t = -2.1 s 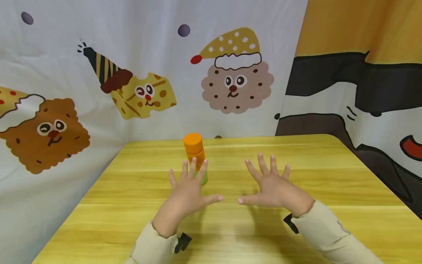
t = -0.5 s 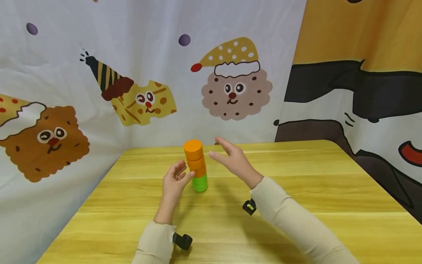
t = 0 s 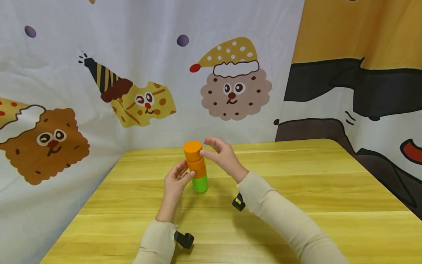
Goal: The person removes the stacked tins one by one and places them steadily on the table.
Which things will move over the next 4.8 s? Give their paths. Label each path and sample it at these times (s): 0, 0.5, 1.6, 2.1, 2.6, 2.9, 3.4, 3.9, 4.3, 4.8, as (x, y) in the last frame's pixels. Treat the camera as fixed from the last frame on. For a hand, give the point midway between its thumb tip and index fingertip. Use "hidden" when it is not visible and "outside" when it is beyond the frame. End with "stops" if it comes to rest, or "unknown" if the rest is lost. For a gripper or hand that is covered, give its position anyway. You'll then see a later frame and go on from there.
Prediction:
orange round tin: (193, 150) (193, 151) (194, 150) (199, 146) (212, 141) (218, 148) (223, 163) (223, 177) (224, 182) (224, 184)
right hand: (203, 145) (197, 147) (197, 150) (202, 144) (215, 141) (220, 147) (225, 163) (225, 176) (225, 182) (225, 184)

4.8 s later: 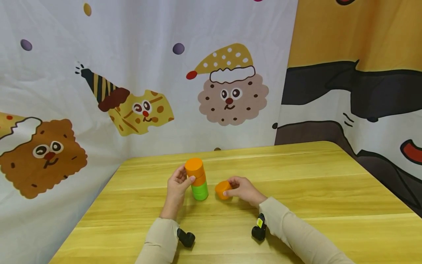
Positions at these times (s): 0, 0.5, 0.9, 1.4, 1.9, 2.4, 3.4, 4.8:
orange round tin: (194, 167) (194, 167) (194, 167) (194, 167) (194, 167) (195, 167) (196, 164) (227, 173)
right hand: (225, 190) (225, 192) (226, 193) (221, 180) (206, 169) (197, 166) (197, 163) (228, 172)

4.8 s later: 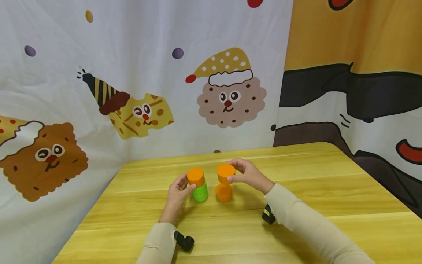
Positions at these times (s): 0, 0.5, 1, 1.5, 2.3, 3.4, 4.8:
orange round tin: (226, 174) (235, 178) (240, 180) (242, 185) (243, 190) stops
right hand: (227, 173) (237, 178) (241, 179) (242, 185) (244, 191) (244, 179) (197, 174)

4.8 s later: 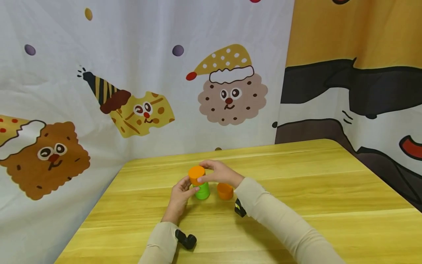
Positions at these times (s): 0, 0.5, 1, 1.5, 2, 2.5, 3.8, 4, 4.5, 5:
orange round tin: (197, 175) (197, 175) (197, 175) (198, 173) (204, 172) (214, 170) (247, 170) (251, 171) (259, 174) (262, 178)
right hand: (198, 172) (197, 173) (197, 174) (198, 172) (205, 171) (215, 168) (249, 168) (252, 169) (261, 172) (264, 176)

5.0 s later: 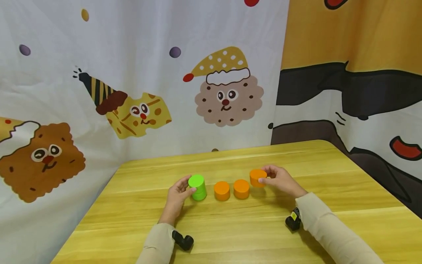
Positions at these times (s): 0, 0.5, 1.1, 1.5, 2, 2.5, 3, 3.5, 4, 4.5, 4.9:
orange round tin: (258, 178) (258, 182) (260, 185) stops
left hand: (193, 182) (193, 182) (194, 183) (194, 182) (194, 183) (194, 182) (197, 186) (197, 187) stops
right hand: (260, 177) (261, 181) (262, 185) (262, 185) (262, 186) (259, 176) (233, 173) (212, 177) (200, 181) stops

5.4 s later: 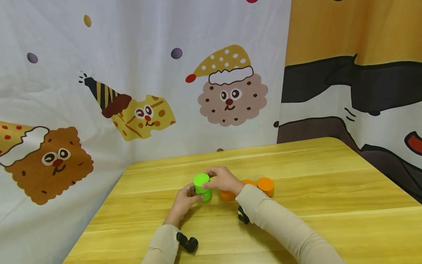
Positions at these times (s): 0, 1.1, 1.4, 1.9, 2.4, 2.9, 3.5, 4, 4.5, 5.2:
green round tin: (202, 183) (224, 177) (231, 176) (240, 176) (252, 177) (263, 175) (277, 175) (282, 175) (284, 178) (283, 183)
right hand: (202, 182) (225, 176) (232, 175) (242, 176) (254, 176) (266, 174) (280, 173) (285, 173) (286, 176) (285, 182)

